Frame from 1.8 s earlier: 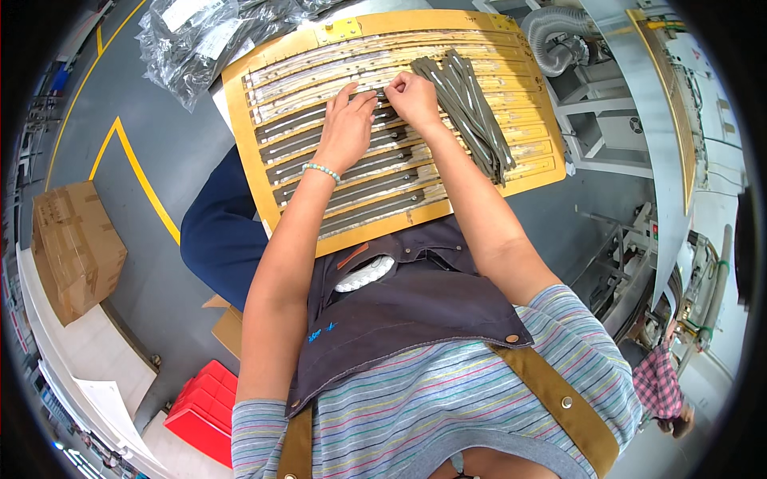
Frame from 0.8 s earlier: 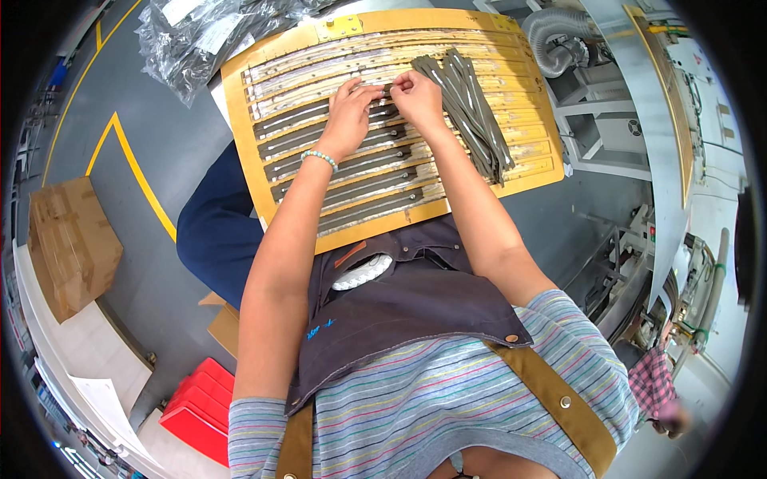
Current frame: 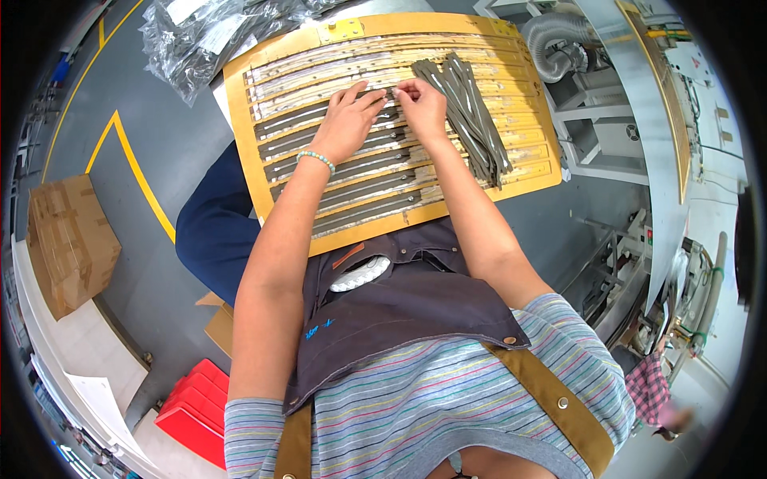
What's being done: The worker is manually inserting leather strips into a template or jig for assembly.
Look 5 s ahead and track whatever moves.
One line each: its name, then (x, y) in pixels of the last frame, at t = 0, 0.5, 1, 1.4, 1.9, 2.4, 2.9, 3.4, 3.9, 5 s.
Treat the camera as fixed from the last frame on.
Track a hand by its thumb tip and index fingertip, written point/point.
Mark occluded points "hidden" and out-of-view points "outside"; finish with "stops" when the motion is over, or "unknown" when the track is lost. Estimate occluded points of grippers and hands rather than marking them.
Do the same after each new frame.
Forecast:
dark gray leather strip: hidden hidden hidden (473, 117) (477, 114) (365, 141) (328, 122) (314, 92) stops
left hand: (372, 117)/(385, 102) (385, 117)/(395, 97) (257, 151)/(265, 134) (264, 126)/(224, 121) (261, 118)/(239, 110) (348, 136)/(351, 134) (268, 131)/(269, 131) (258, 109)/(255, 115) (245, 108)/(233, 109) (262, 106)/(234, 109)
right hand: (397, 92)/(399, 90) (441, 104)/(440, 101) (450, 113)/(449, 111) (465, 103)/(465, 100) (460, 88)/(462, 88) (378, 154)/(375, 130) (389, 118)/(390, 121) (364, 78)/(374, 82) stops

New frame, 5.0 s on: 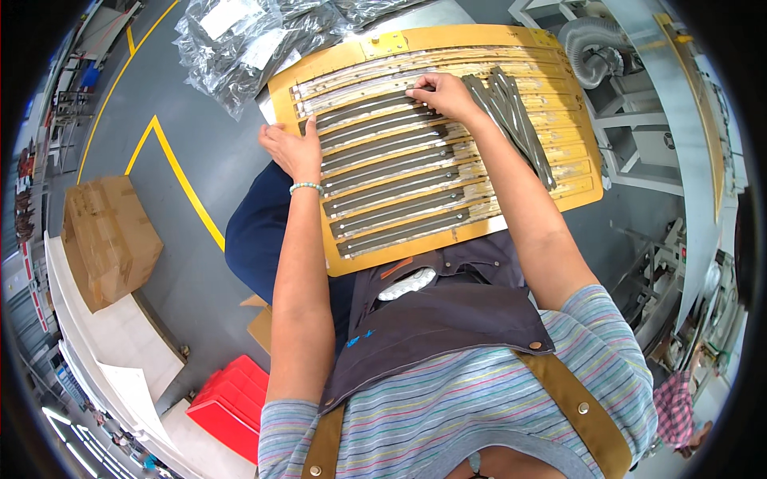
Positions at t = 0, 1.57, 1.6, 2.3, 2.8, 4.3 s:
left hand: (310, 120)/(282, 123) (382, 114)/(375, 97) (400, 117)/(401, 102) (419, 119)/(422, 98) (415, 120)/(418, 99) (409, 108)/(425, 96)
right hand: (408, 93)/(416, 95) (429, 86)/(430, 87) (428, 86)/(430, 87) (429, 87)/(433, 88) (429, 87)/(433, 88) (434, 93)/(436, 89)

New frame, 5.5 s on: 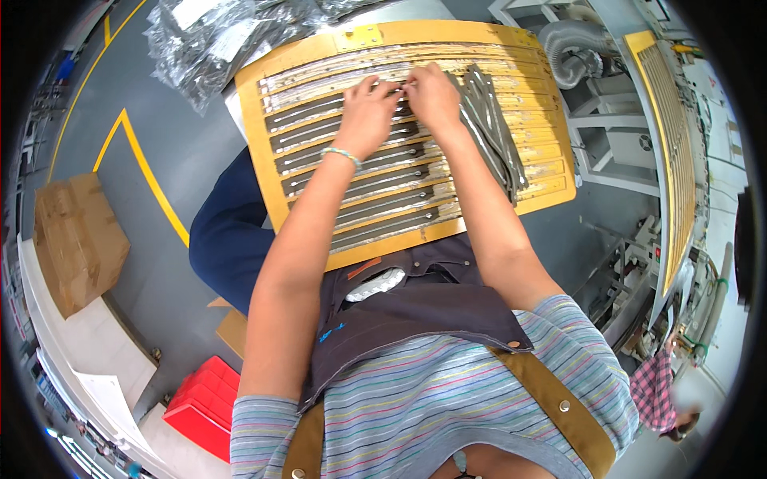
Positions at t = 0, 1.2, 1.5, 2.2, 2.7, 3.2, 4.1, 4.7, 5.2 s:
dark gray leather strip: hidden hidden hidden hidden hidden hidden (502, 132) (391, 162) (352, 173)
left hand: (392, 108)/(402, 94) (283, 127)/(289, 114) (293, 122)/(294, 114) (321, 135)/(317, 114) (279, 121)/(232, 123) (284, 116)/(240, 116) (262, 123)/(231, 120) (386, 159)/(382, 158) (313, 175)/(312, 167)
right hand: (408, 86)/(412, 83) (432, 125)/(433, 123) (416, 122)/(417, 120) (407, 130)/(408, 130) (313, 129)/(302, 115) (369, 112)/(357, 100) (488, 120)/(492, 121) (395, 181)/(392, 170) (402, 181)/(401, 178)

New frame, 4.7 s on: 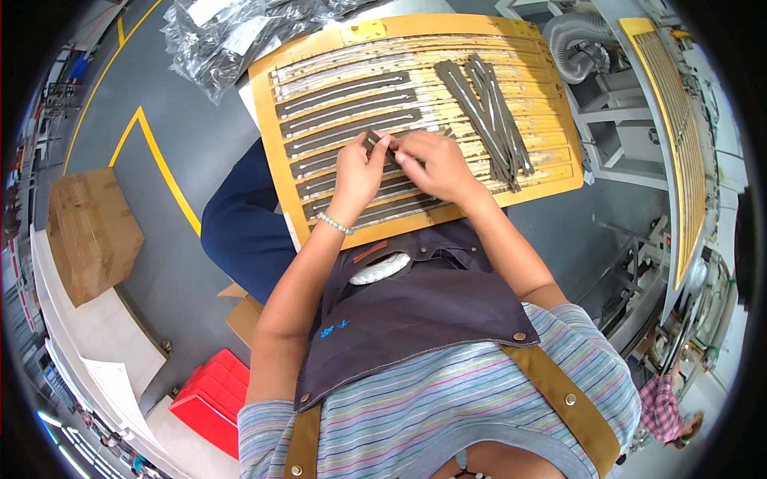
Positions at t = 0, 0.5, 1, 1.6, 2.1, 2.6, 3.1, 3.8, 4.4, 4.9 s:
dark gray leather strip: (397, 145) (360, 157) (342, 84) (339, 79) (338, 79) (339, 78) (338, 79) (341, 80) (341, 79) (332, 82)
left hand: (391, 142)/(389, 143) (322, 157)/(322, 150) (286, 93)/(287, 94) (283, 93)/(279, 96) (278, 90)/(253, 94) (286, 91)/(277, 98) (286, 92)/(277, 100) unknown
right hand: (400, 162)/(397, 153) (408, 165)/(407, 163) (395, 72)/(402, 76) (386, 62)/(393, 65) (383, 63)/(388, 63) (384, 63)/(390, 64) (383, 63)/(389, 65) (385, 63)/(393, 61) (383, 64)/(394, 62) (403, 59)/(406, 61)

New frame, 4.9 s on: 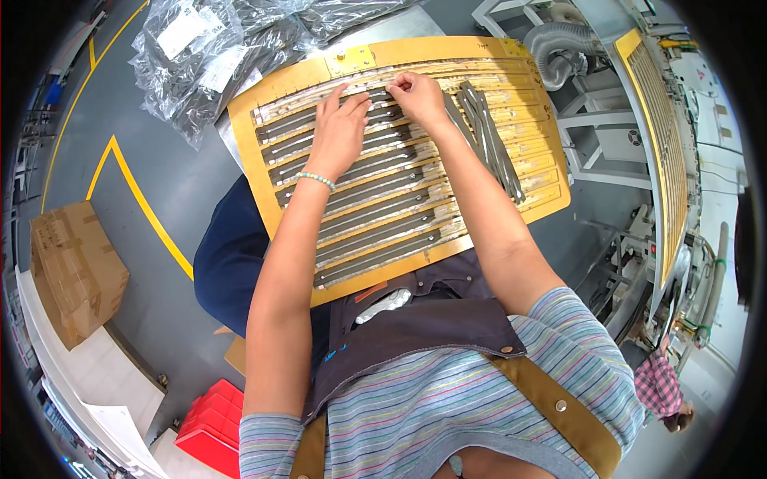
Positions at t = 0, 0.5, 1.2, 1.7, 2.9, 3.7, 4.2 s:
dark gray leather strip: (315, 114) (320, 113) (319, 114) (321, 109) (329, 107) stops
left hand: (365, 118)/(368, 103) (378, 116)/(382, 98) (369, 111)/(384, 97) (382, 112)/(395, 95) (261, 153)/(263, 138) (264, 128)/(256, 129) (261, 124)/(252, 124)
right hand: (390, 88)/(393, 89) (392, 86)/(393, 83) (391, 91)/(396, 88) (433, 98)/(436, 96) (402, 103)/(384, 92) (294, 147)/(282, 131) (396, 105)/(388, 96)

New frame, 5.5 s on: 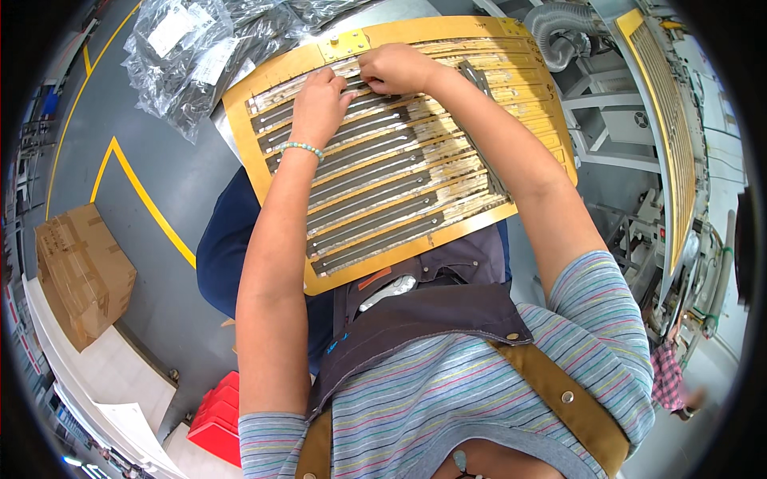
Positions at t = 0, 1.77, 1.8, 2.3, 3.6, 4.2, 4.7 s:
dark gray leather strip: hidden hidden hidden hidden (477, 120) (393, 203) (339, 168)
left hand: (350, 95)/(345, 89) (313, 120)/(323, 101) (306, 123)/(314, 104) (351, 107)/(358, 90) (394, 192)/(395, 170) (382, 221)/(386, 211) (298, 199)/(303, 192)
right hand: (372, 82)/(372, 80) (420, 98)/(419, 87) (420, 98)/(419, 87) (450, 113)/(446, 98) (502, 144)/(503, 140) (407, 203)/(409, 201) (384, 165)/(388, 158)

